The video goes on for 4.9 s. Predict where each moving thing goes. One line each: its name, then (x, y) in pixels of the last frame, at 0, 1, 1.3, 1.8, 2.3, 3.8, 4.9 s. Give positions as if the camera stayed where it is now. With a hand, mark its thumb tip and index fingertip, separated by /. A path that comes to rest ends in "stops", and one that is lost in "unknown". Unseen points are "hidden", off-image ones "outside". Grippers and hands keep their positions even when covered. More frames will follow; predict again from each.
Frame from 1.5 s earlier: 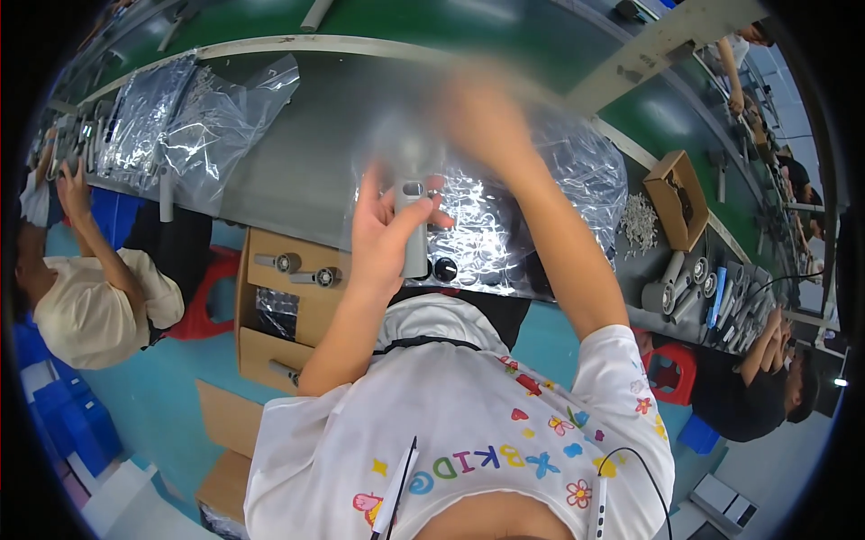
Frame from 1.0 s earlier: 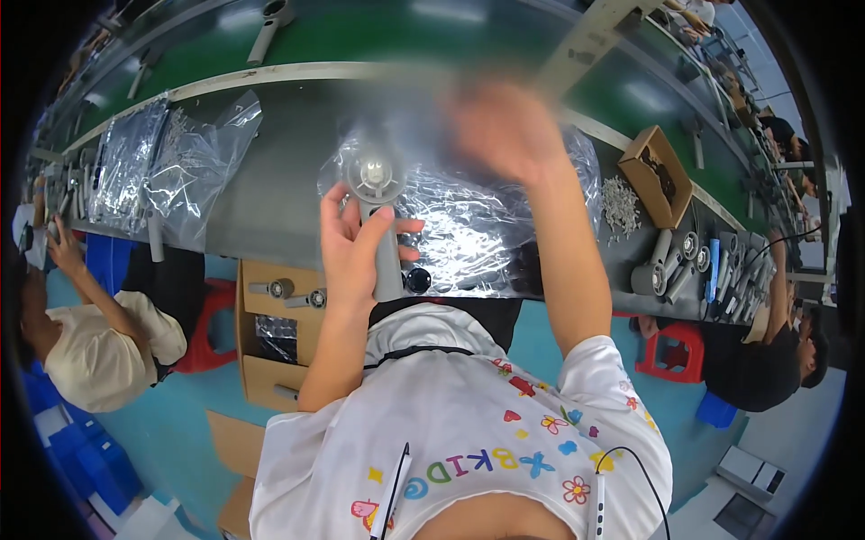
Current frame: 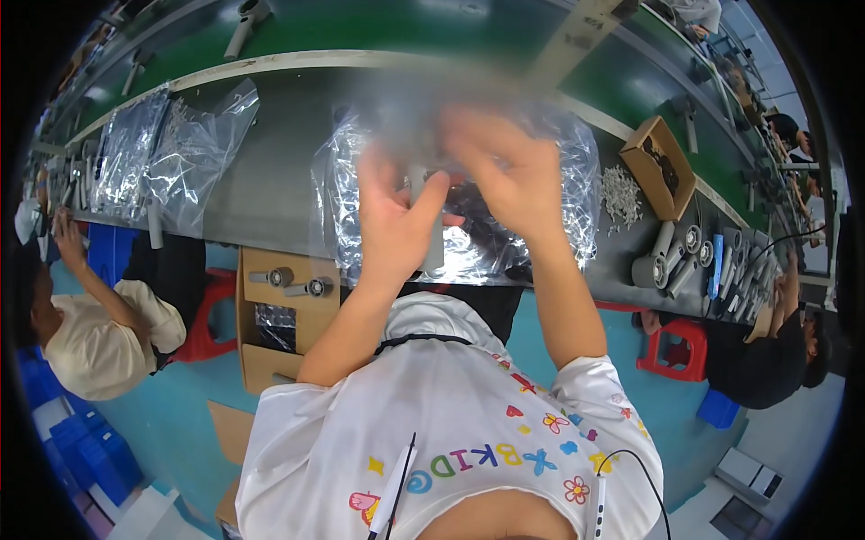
grey handheld fan body: (422, 182) (419, 186) (423, 205) (440, 250) (437, 238) (449, 223) (388, 7)
grey handheld fan body: (654, 259) (654, 259) (654, 259) (654, 259) (654, 259) (654, 259) (667, 299)
round black fan cap: hidden hidden hidden (459, 225) (460, 202) (475, 179) outside
left hand: (443, 175)/(396, 129) (444, 178)/(402, 135) (433, 171)/(404, 138) (456, 211)/(435, 163) (447, 187)/(440, 160) (493, 164)/(487, 147) outside
right hand: (460, 144)/(453, 123) (454, 162)/(437, 136) (462, 178)/(447, 144) (467, 213)/(462, 166) (462, 224)/(470, 172) (661, 257)/(641, 284) (667, 305)/(686, 290)

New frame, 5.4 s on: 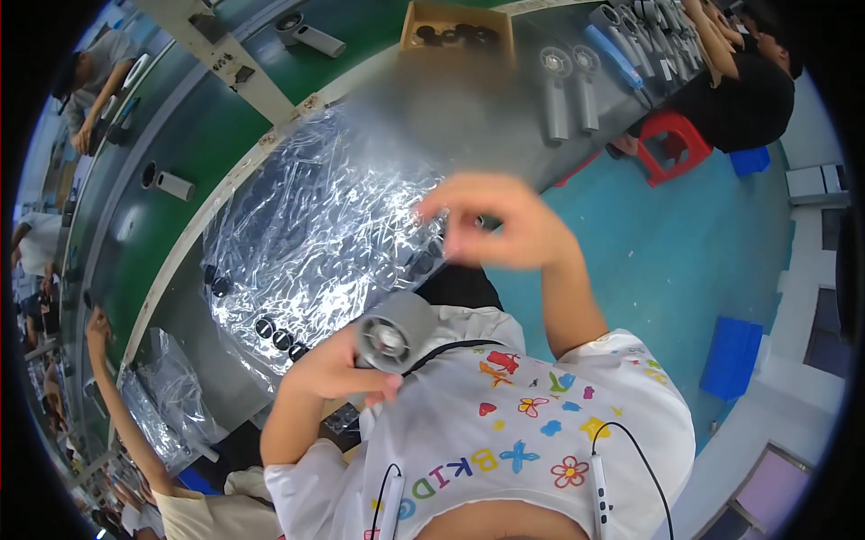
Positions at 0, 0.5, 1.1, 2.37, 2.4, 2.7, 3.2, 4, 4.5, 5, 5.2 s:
grey handheld fan body: (381, 344) (342, 338) (317, 313) (257, 366) (257, 365) (256, 366) (260, 347) stops
left hand: (400, 393)/(403, 378) (360, 361)/(363, 348) (351, 296)/(336, 272) (270, 343)/(264, 333) (271, 340)/(265, 331) (270, 344)/(262, 331) (275, 318)/(244, 298) (285, 297)/(253, 276) stops
right hand: (454, 251)/(428, 218) (485, 136)/(480, 125) (365, 249)/(351, 240) (238, 270)/(232, 265) (242, 266)/(236, 261) (201, 217)/(198, 235) (251, 267)/(229, 247) (263, 276)/(237, 267) (275, 282)/(246, 285) (287, 282)/(251, 287) (294, 287)/(255, 294)

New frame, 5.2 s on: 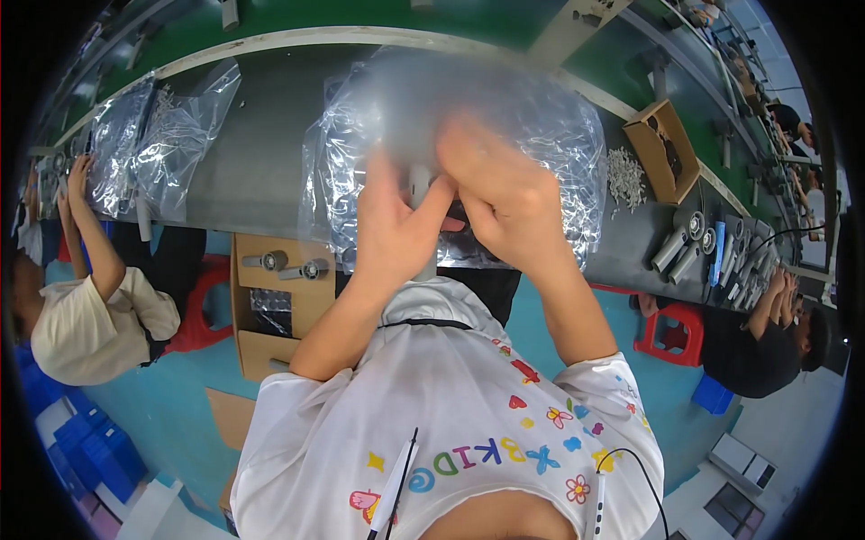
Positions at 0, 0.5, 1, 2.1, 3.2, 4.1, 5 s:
grey handheld fan body: (420, 182) (441, 199) (458, 194) (456, 236) (403, 170) outside (246, 9)
round black fan cap: hidden (460, 155) (474, 146) (482, 193) (418, 115) hidden outside
left hand: (452, 172)/(422, 132) (447, 164)/(451, 136) (438, 140)/(464, 139) (448, 148)/(468, 151) (394, 82)/(448, 92) outside outside
right hand: (469, 175)/(442, 144) (488, 158)/(486, 126) (769, 317)/(715, 304) (589, 189)/(566, 232) (657, 198)/(646, 225) (632, 213)/(631, 214) (644, 225)/(645, 216)

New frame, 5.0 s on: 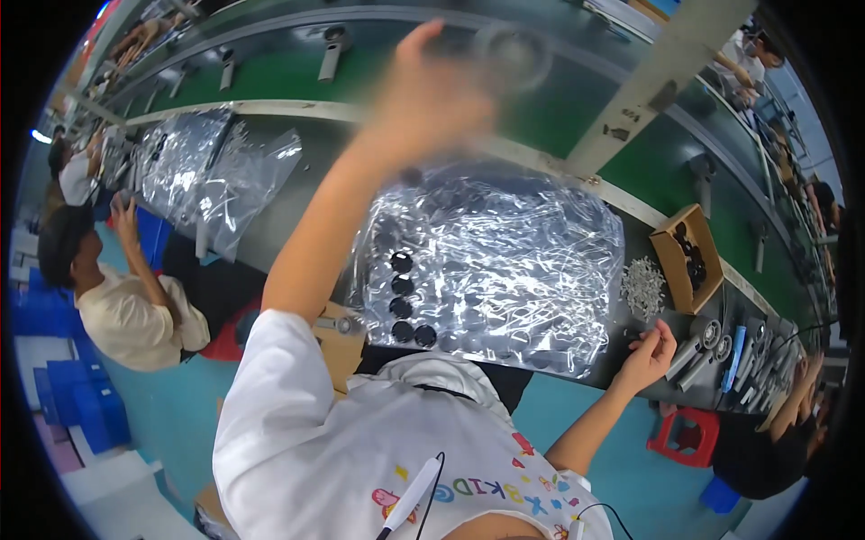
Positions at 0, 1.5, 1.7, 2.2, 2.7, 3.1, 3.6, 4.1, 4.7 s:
grey handheld fan body: (487, 78) (452, 280) (444, 283) (421, 287) (378, 271) (386, 272) (405, 276) (466, 286) (458, 282)
left hand: (493, 106)/(473, 42) (475, 296)/(467, 236) (464, 294)/(458, 238) (428, 280)/(443, 254) (376, 260)/(382, 250) (389, 262)/(390, 249) (407, 264)/(411, 236) (478, 274)/(484, 243) (475, 271)/(475, 237)
right hand: (657, 330)/(660, 320) (486, 295)/(465, 255) (477, 312)/(441, 278) (506, 256)/(494, 219) (430, 211)/(427, 201) (433, 146)/(436, 144) (493, 199)/(486, 171) (506, 242)/(503, 208) (495, 257)/(486, 230)

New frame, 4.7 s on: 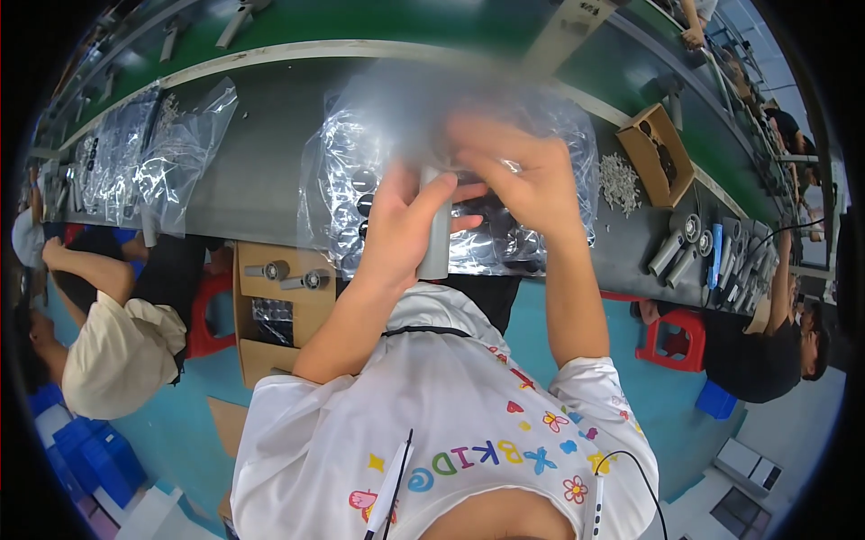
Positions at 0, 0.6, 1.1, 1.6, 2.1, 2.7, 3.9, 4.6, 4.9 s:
grey handheld fan body: (434, 189) (433, 187) (437, 203) (454, 239) (449, 213) (451, 216) (452, 197) (489, 215) (500, 219)
round black fan cap: hidden hidden (458, 160) (473, 214) (470, 172) (471, 175) (472, 141) (497, 188) (513, 197)
left hand: (452, 173)/(443, 142) (453, 178)/(439, 142) (440, 166)/(444, 147) (468, 209)/(462, 176) (431, 150)/(463, 172) (434, 153)/(458, 171) (451, 123)/(492, 155) (469, 139)/(500, 139) (481, 147)/(509, 138)
right hand: (472, 155)/(458, 127) (485, 165)/(454, 139) (486, 185)/(460, 143) (478, 213)/(471, 163) (672, 203)/(658, 212) (704, 328)/(660, 310) (642, 232)/(635, 260) (649, 291)/(637, 291) (581, 259)/(587, 271)

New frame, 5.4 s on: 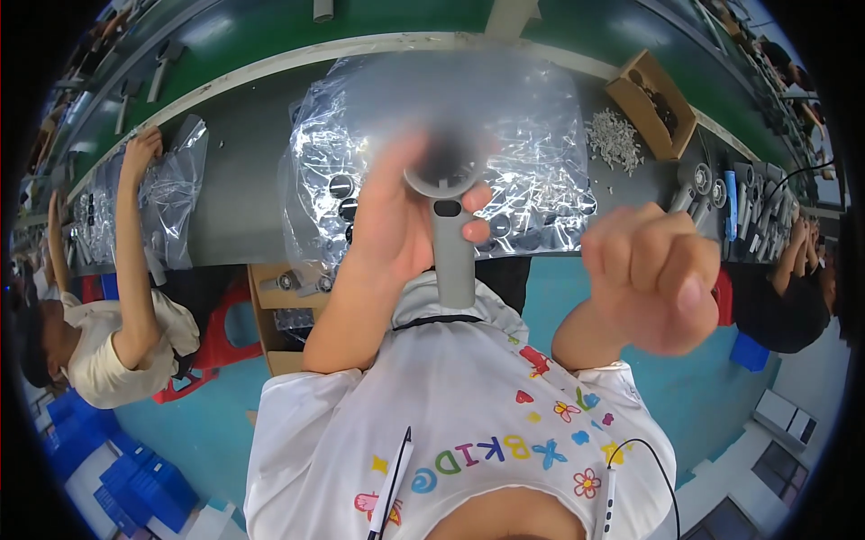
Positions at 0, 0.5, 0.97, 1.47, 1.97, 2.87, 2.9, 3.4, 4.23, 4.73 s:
grey handheld fan body: (449, 209) (437, 205) (431, 192) (427, 194) (424, 179) (396, 147) (395, 147) (411, 185) (352, 38) (291, 7)
round black fan cap: (443, 154) (430, 153) (426, 203) (421, 227) (405, 118) (414, 150) (414, 153) hidden hidden hidden
left hand: (393, 122)/(474, 122) (395, 114)/(482, 121) (381, 134)/(427, 101) (375, 149)/(425, 110) (386, 72)/(453, 81) (359, 107)/(370, 72) (358, 111)/(366, 74) (385, 161)/(398, 123) outside outside/(266, 5)
right hand: (686, 290)/(670, 293) (526, 182)/(537, 180) (421, 213)/(449, 102) (421, 228)/(436, 115) (440, 197)/(456, 113) (462, 238)/(462, 218) (463, 239)/(462, 221) (432, 217)/(430, 122) (566, 124)/(532, 122) (666, 192)/(651, 187)

